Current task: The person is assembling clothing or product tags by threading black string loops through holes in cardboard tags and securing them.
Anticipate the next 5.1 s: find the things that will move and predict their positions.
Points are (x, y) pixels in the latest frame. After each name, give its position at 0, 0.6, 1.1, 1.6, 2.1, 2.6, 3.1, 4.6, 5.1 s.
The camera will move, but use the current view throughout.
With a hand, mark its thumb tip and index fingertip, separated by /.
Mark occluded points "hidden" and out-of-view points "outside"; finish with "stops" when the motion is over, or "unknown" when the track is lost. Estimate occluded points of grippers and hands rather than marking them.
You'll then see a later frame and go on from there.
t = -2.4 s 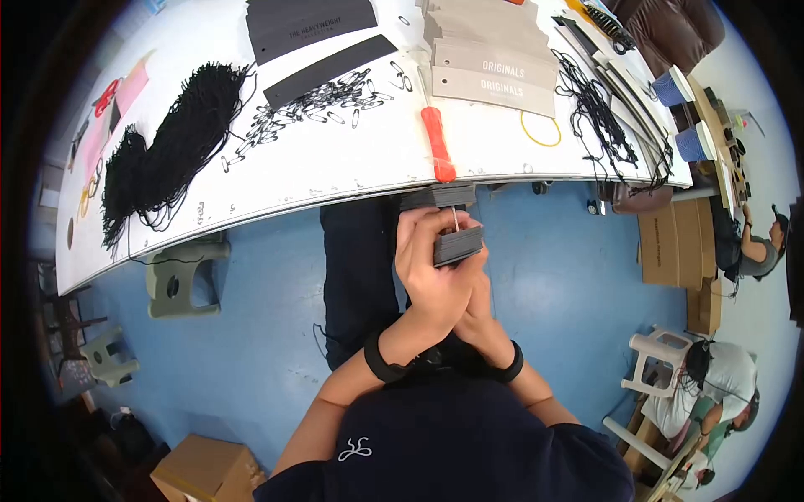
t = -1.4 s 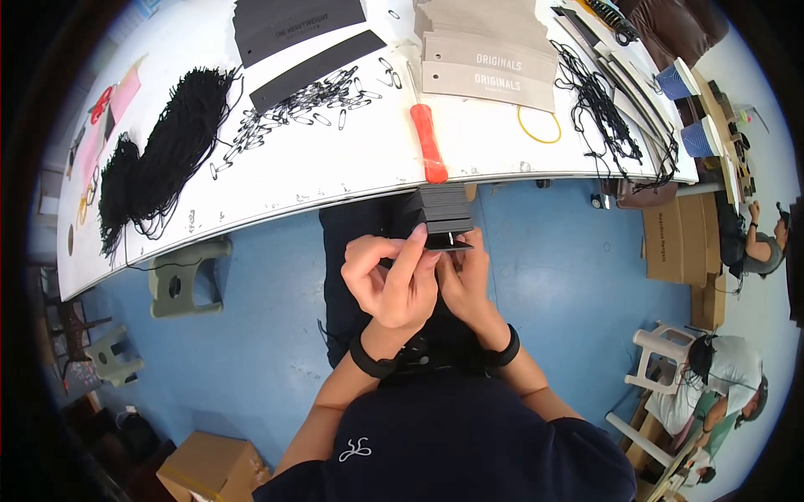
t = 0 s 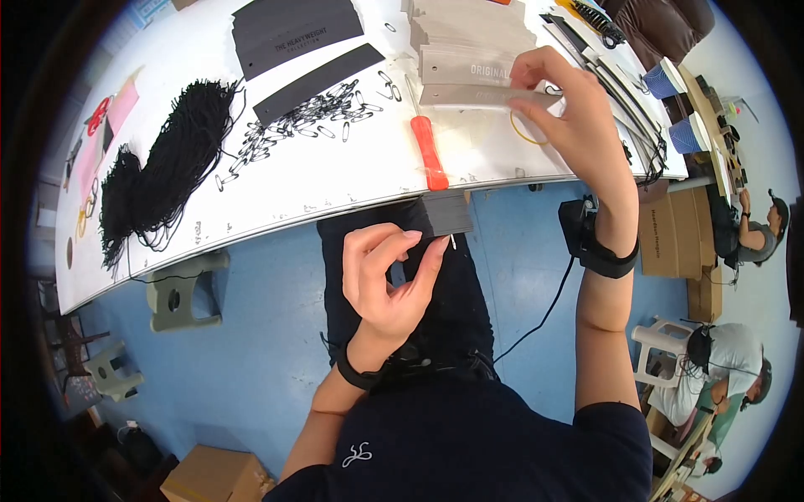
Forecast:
beige Originals tag: (487, 95) (468, 254) (457, 256) (449, 245) (443, 237) stops
black string loop: hidden hidden hidden hidden (612, 170) (634, 159) (547, 251) (470, 276) (456, 260)
left hand: (439, 238)/(415, 235) (443, 254)/(437, 248) (437, 252)/(428, 258) (429, 242)/(417, 256) (433, 242)/(414, 258) (436, 243)/(418, 260) (454, 277)/(442, 266) (444, 285)/(440, 285) (433, 244)/(431, 251)
right hand: (519, 103)/(519, 76) (471, 267)/(483, 256) (452, 273)/(461, 261) (485, 247)/(500, 233) (587, 159)/(598, 152) (650, 159)/(637, 154) (570, 233)/(545, 243) (460, 273)/(452, 268) (452, 267)/(443, 262)

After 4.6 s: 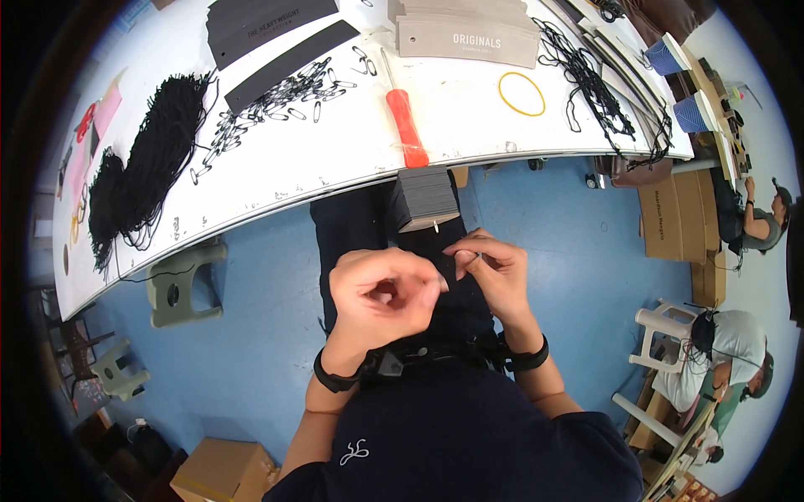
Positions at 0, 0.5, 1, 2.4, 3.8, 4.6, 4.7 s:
beige Originals tag: (428, 222) (428, 222) (436, 219) hidden hidden (435, 299) (437, 299)
black string loop: (462, 260) (447, 243) (443, 235) (446, 251) (447, 272) (489, 310) (483, 307)
black cardboard tag: hidden hidden hidden (450, 265) (430, 274) (413, 302) (414, 302)
left hand: (432, 270)/(428, 271) (419, 227)/(416, 235) (415, 228)/(401, 217) (427, 271)/(435, 262) (429, 280)/(417, 265) (452, 307)/(443, 268) (454, 306)/(443, 266)
right hand: (453, 257)/(445, 251) (445, 250)/(436, 245) (436, 242)/(426, 242) (428, 291)/(431, 293) (451, 271)/(445, 254) (513, 267)/(503, 264) (498, 287)/(488, 277)

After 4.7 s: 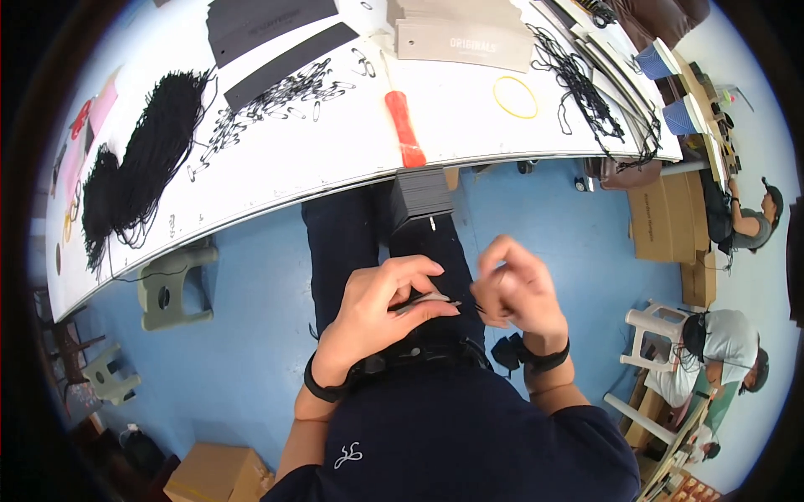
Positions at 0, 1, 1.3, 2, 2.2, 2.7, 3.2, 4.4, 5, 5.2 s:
beige Originals tag: (431, 299) (607, 79) stops
beige Originals tag: (464, 45) (464, 45) (464, 45) (464, 45) (468, 47) (475, 34) (447, 256) (430, 217) stops
black string loop: hidden hidden hidden (555, 37) (543, 48) (546, 65) (496, 274) (466, 253) (449, 234) (446, 232)
left hand: (448, 306)/(437, 266) (360, 266)/(374, 262) (348, 259)/(368, 259) (351, 254)/(371, 257) (345, 254)/(365, 257) (346, 253)/(364, 256) (414, 272)/(410, 264) (439, 246)/(437, 240) (422, 231)/(410, 223) (421, 226)/(407, 211)
right hand: (492, 285)/(482, 276) (639, 111)/(664, 111) (567, 145)/(575, 133) (531, 29)/(535, 13) (486, 66)/(500, 38) (500, 48)/(507, 17) (457, 274)/(485, 247) (476, 257)/(470, 239) (456, 241)/(451, 239) (451, 238)/(445, 235)

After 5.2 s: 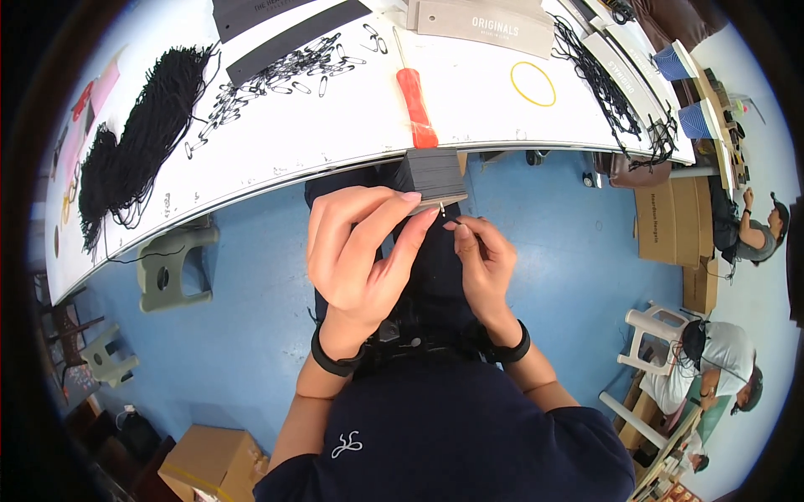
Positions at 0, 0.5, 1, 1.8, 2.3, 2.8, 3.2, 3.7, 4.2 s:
beige Originals tag: (438, 202) (443, 203) (446, 203) (445, 207) (444, 211) (446, 211) (447, 209) (393, 230) hidden
black string loop: (451, 220) (450, 219) (450, 219) (448, 222) (449, 222) (449, 222) (451, 229) (453, 240) (456, 253)
black cardboard tag: hidden hidden hidden hidden hidden hidden (444, 204) (445, 239) (412, 269)
left hand: (426, 212)/(412, 195) (426, 219)/(413, 210) (421, 226)/(412, 212) (424, 230)/(413, 220) (431, 229)/(411, 216) (430, 225)/(413, 212) (437, 223)/(416, 207) (422, 258)/(433, 243) (427, 263)/(440, 248)
right hand: (456, 226)/(450, 222) (455, 224)/(448, 222) (451, 227)/(445, 223) (447, 229)/(441, 225) (448, 229)/(443, 225) (447, 229)/(441, 226) (444, 230)/(439, 227) (435, 257)/(435, 253) (449, 261)/(456, 248)

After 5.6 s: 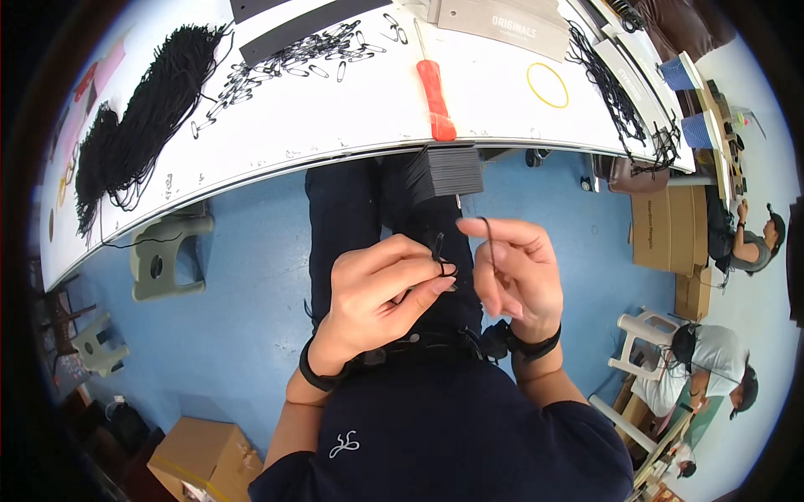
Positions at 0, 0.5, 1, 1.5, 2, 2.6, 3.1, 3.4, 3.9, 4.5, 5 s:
beige Originals tag: hidden hidden (410, 263) (433, 277) (579, 264) (651, 85) stops
black string loop: (485, 241) (455, 255) (485, 232) (439, 276) (562, 298) hidden hidden hidden hidden hidden hidden
beige Originals tag: (505, 25) (505, 25) (505, 25) (505, 25) (505, 25) (505, 25) (505, 25) (505, 25) (502, 28) outside (470, 226)
black string loop: hidden hidden hidden hidden hidden (627, 115) (648, 79) (622, 69) (575, 54) (634, 60) (521, 248)
left hand: (445, 275)/(440, 268) (440, 272)/(436, 260) (439, 268)/(430, 229) (452, 284)/(441, 252) (428, 299)/(397, 241) (351, 250)/(351, 217) (354, 241)/(359, 216) (361, 233)/(363, 217) (359, 231)/(361, 220) (359, 232)/(363, 222) (438, 234)/(436, 232)
right hand: (488, 247)/(452, 219) (455, 253)/(437, 242) (496, 235)/(501, 225) (506, 243)/(517, 221) (617, 275)/(614, 265) (607, 100)/(630, 91) (669, 71)/(659, 61) (624, 46)/(617, 33) (536, 50)/(551, 31) (593, 49)/(598, 45) (488, 241)/(499, 236)

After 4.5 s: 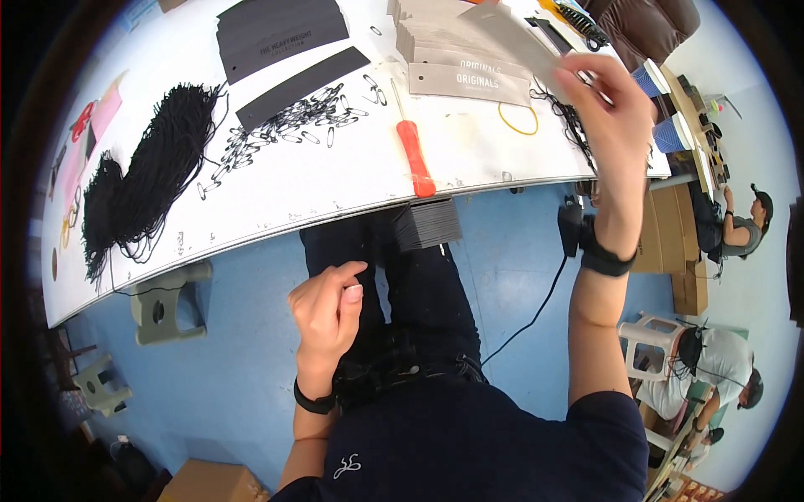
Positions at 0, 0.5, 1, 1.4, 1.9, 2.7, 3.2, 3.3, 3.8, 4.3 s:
beige Originals tag: (518, 41) (455, 267) (438, 243) (434, 246) (434, 246) (434, 246) (438, 245) stops
black string loop: (595, 88) (506, 279) (482, 298) (479, 298) (459, 271) (446, 255) (437, 256) stops
left hand: (355, 279)/(358, 269) (426, 276)/(425, 274) (418, 257)/(411, 268) (461, 303)/(459, 294) (419, 255)/(413, 254) (426, 257)/(411, 254) (420, 251)/(406, 240) stops
right hand: (556, 84)/(561, 79) (474, 276)/(485, 271) (498, 264)/(517, 235) (492, 261)/(506, 232) (471, 280)/(460, 270) (456, 267)/(450, 259) (433, 268)/(434, 258) stops

